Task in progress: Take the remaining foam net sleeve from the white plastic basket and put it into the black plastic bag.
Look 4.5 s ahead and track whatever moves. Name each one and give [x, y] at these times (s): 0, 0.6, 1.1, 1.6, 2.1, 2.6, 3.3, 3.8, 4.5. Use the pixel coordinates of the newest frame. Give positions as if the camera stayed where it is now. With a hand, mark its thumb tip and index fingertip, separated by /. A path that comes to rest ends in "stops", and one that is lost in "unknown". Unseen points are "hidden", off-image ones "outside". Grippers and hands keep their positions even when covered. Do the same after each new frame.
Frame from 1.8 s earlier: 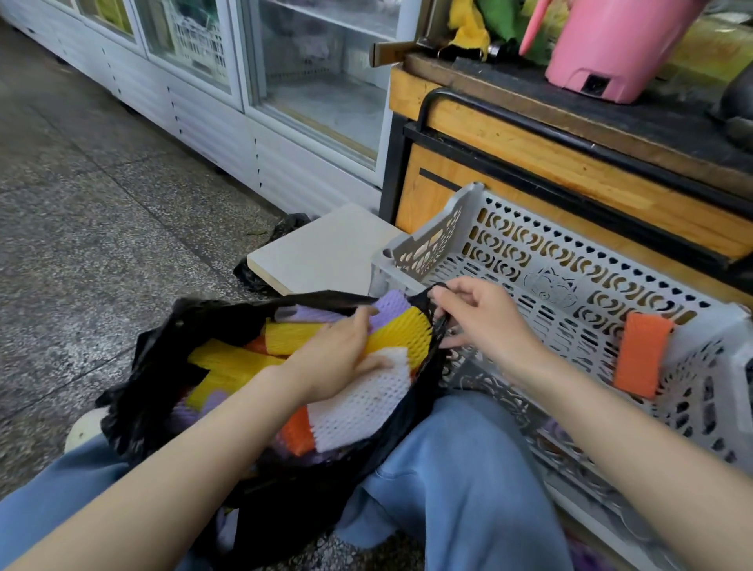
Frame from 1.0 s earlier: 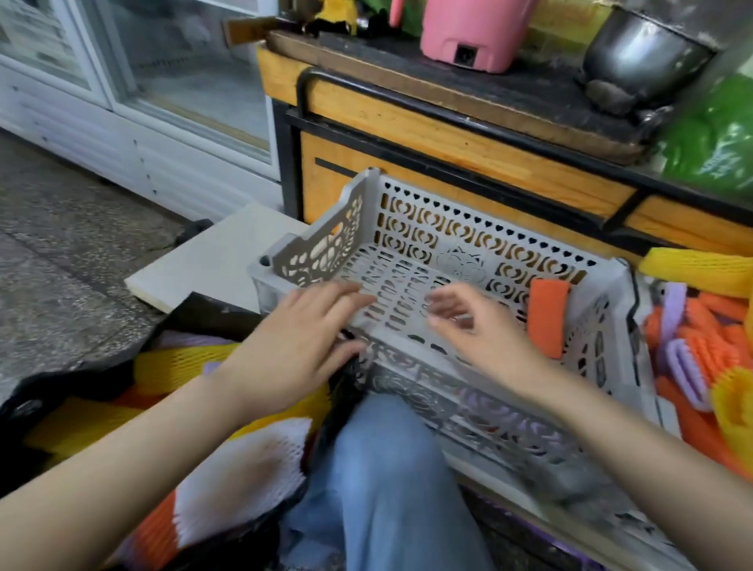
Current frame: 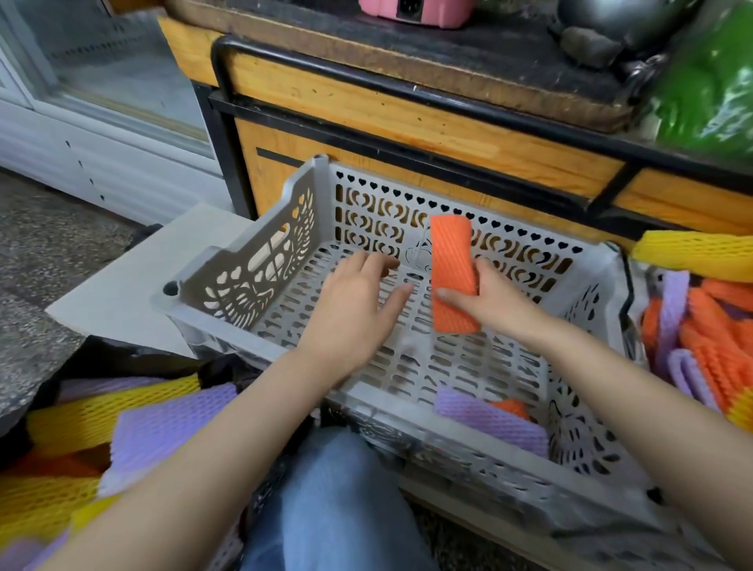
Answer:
black plastic bag: [118, 459] [118, 459] [118, 459] [118, 459] [118, 459] [118, 459] outside outside [243, 435]
orange foam net sleeve: [453, 273] [414, 279] [406, 289] [381, 260] [240, 301] [73, 409] [72, 438] [123, 493] outside
purple and orange foam net sleeves: [491, 420] [491, 420] [488, 384] [457, 289] [319, 341] [99, 440] [98, 464] [137, 523] hidden
left hand: [410, 278]/[398, 255] [420, 285]/[418, 272] [405, 289]/[402, 275] [380, 265]/[388, 259] [332, 351]/[302, 295] [81, 461]/[98, 374] [97, 489]/[110, 425] [136, 517]/[158, 448] [213, 474]/[220, 421]
right hand: [432, 290]/[445, 260] [477, 417]/[470, 362] [485, 380]/[500, 371] [456, 299]/[451, 268] [317, 344]/[306, 337] [241, 383]/[241, 323] [225, 386]/[234, 420] [245, 380]/[246, 389] [389, 432]/[362, 378]

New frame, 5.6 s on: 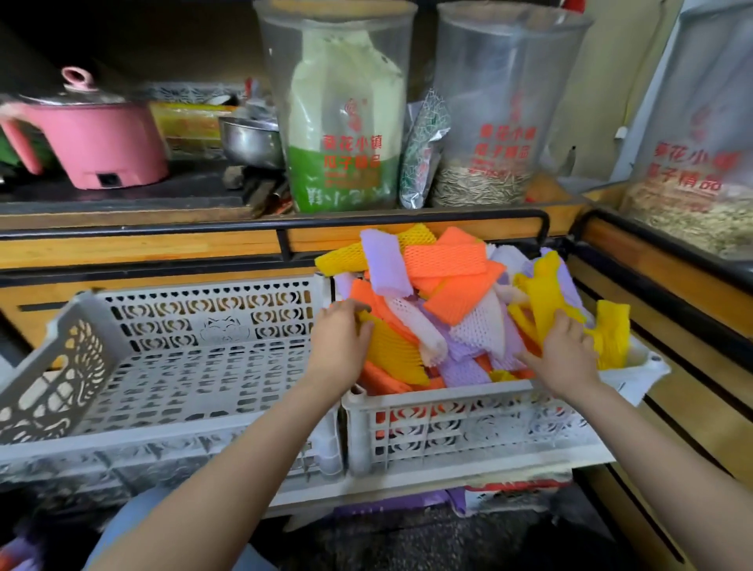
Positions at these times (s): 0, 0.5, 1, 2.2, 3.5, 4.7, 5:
yellow foam net sleeves: [394, 347] [399, 330] [409, 336] [208, 336] [182, 326] [169, 333] [161, 345]
purple foam net sleeve: [386, 261] [386, 261] [386, 261] [374, 246] [251, 340] [228, 362] [228, 381]
orange foam net sleeve pair: hidden hidden hidden [358, 307] [359, 303] [243, 314] [233, 319]
white foam net sleeve: [418, 327] [418, 327] [418, 327] [418, 327] [418, 327] [418, 327] [400, 321]
left hand: [368, 316]/[365, 303] [360, 281]/[355, 261] [389, 277]/[371, 284] [226, 329]/[220, 319] [238, 335]/[225, 330] [251, 341]/[237, 332] [244, 350]/[227, 337]
right hand: [517, 353]/[561, 315] [531, 314]/[540, 304] [390, 346]/[413, 303] [356, 281]/[374, 246] [349, 335]/[362, 295] [264, 368]/[264, 319] [402, 352]/[413, 315]

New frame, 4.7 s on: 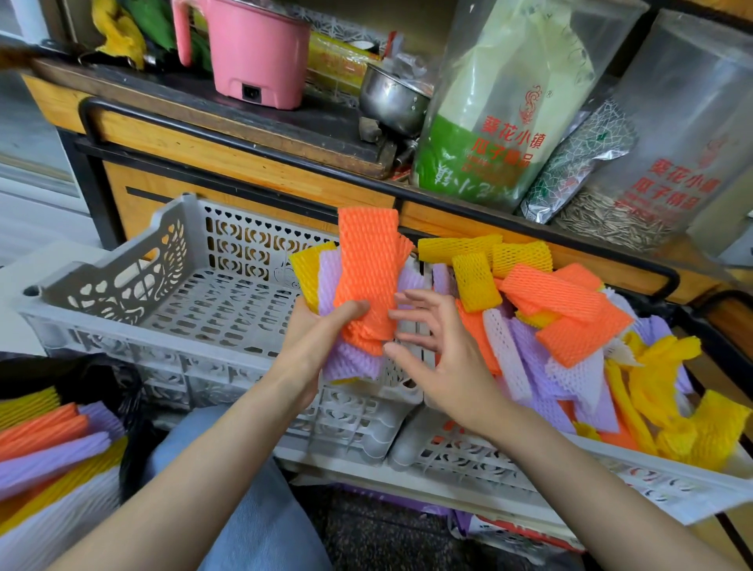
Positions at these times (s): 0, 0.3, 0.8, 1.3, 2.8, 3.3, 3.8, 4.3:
black plastic bag: [77, 412] [77, 412] [77, 412] [77, 412] outside outside outside [84, 429]
yellow foam net sleeves: [308, 273] [298, 282] [214, 254] outside outside outside outside hidden
purple foam net sleeve: [335, 318] [330, 337] [267, 320] [31, 325] hidden hidden hidden hidden
orange foam net sleeve pair: [368, 277] [356, 278] [294, 250] [96, 250] [3, 419] outside outside outside
white foam net sleeve: [507, 353] [497, 335] [436, 280] outside hidden hidden hidden hidden
left hand: [368, 307]/[351, 291] [359, 313]/[340, 293] [295, 289]/[266, 265] outside outside outside outside [399, 338]/[390, 322]
right hand: [387, 342]/[405, 293] [489, 367]/[511, 334] [433, 303]/[450, 259] outside/[105, 261] outside outside [80, 416]/[55, 379] [474, 335]/[479, 295]

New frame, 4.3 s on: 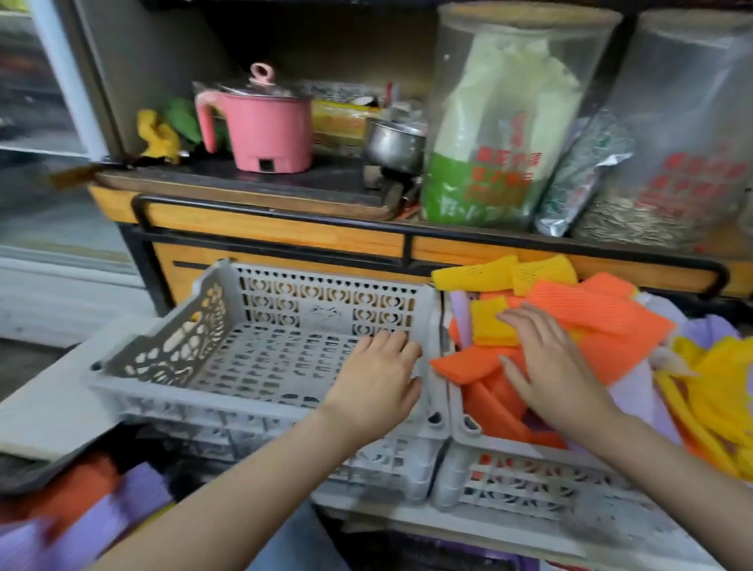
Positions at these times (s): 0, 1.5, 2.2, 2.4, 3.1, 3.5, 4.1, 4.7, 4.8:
stack of orange foam net sleeves: [594, 324] [428, 326] [424, 348] [418, 339] [398, 369] [391, 366] [377, 384] [351, 377] [330, 373]
orange and yellow foam net sleeves: hidden hidden hidden hidden [496, 371] [496, 371] [480, 371] [475, 338] [441, 322]
left hand: [420, 373]/[412, 358] [423, 328]/[417, 316] [419, 341]/[418, 341] [424, 326]/[433, 325] [363, 339]/[380, 356] [360, 339]/[396, 344] [390, 377]/[377, 357] [358, 367]/[342, 350] [339, 362]/[321, 343]
right hand: [500, 361]/[499, 320] [477, 329]/[484, 298] [473, 338]/[487, 294] [431, 337]/[429, 296] [404, 392]/[409, 338] [397, 348]/[396, 351] [475, 413]/[487, 333] [469, 316]/[493, 299] [443, 300]/[466, 282]

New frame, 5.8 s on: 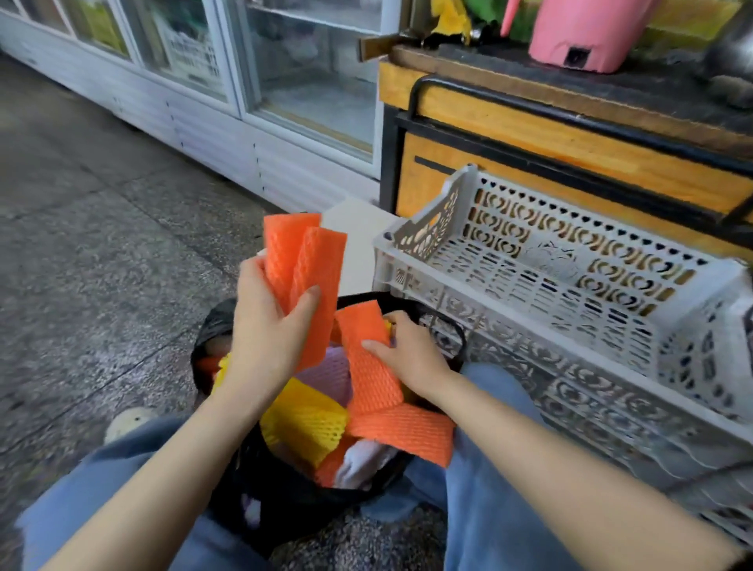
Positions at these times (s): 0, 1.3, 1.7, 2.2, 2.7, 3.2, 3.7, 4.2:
black plastic bag: [294, 489] [312, 474] [318, 488] [324, 493] [318, 492] [505, 349] stops
stack of orange foam net sleeves: [304, 283] [407, 357] [398, 358] [395, 367] [390, 372] [407, 385] [407, 385] hidden
left hand: [319, 286]/[285, 263] [417, 391]/[411, 352] [408, 412]/[402, 400] [353, 354]/[359, 338] [369, 389]/[371, 348] [429, 362]/[425, 345] outside outside
right hand: [362, 342]/[381, 320] [459, 303]/[452, 313] [466, 307]/[458, 313] [458, 306]/[451, 310] [456, 304]/[446, 304] [545, 330]/[534, 303] outside outside

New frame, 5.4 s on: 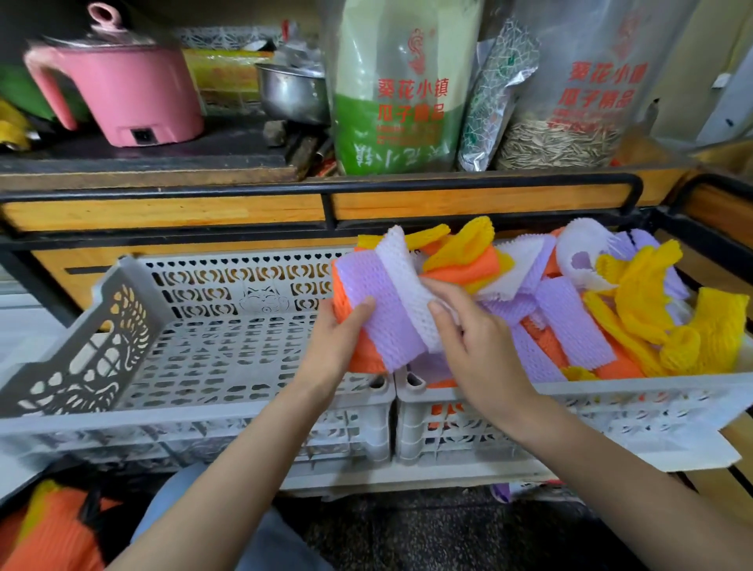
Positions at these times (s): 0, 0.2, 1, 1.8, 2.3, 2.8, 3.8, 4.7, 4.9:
black plastic bag: [71, 506] [71, 506] [71, 506] [71, 506] [71, 506] [71, 506] [71, 506] outside outside
folded orange foam net sleeve: [353, 324] [334, 306] [305, 303] outside outside outside outside [66, 523] [76, 516]
purple and white foam net sleeves: [392, 300] [362, 288] [337, 300] outside outside outside outside outside outside
orange and yellow foam net sleeves: [468, 261] [468, 261] [437, 268] [59, 353] outside outside hidden hidden hidden
left hand: [371, 297]/[358, 298] [367, 298]/[355, 293] [332, 299]/[316, 291] [53, 376]/[21, 341] outside outside outside outside/[49, 554] outside/[52, 544]
right hand: [429, 304]/[417, 278] [365, 338]/[356, 306] [453, 271]/[458, 245] [122, 349]/[133, 309] outside outside [64, 489]/[50, 445] [53, 455]/[56, 454] [63, 478]/[64, 450]

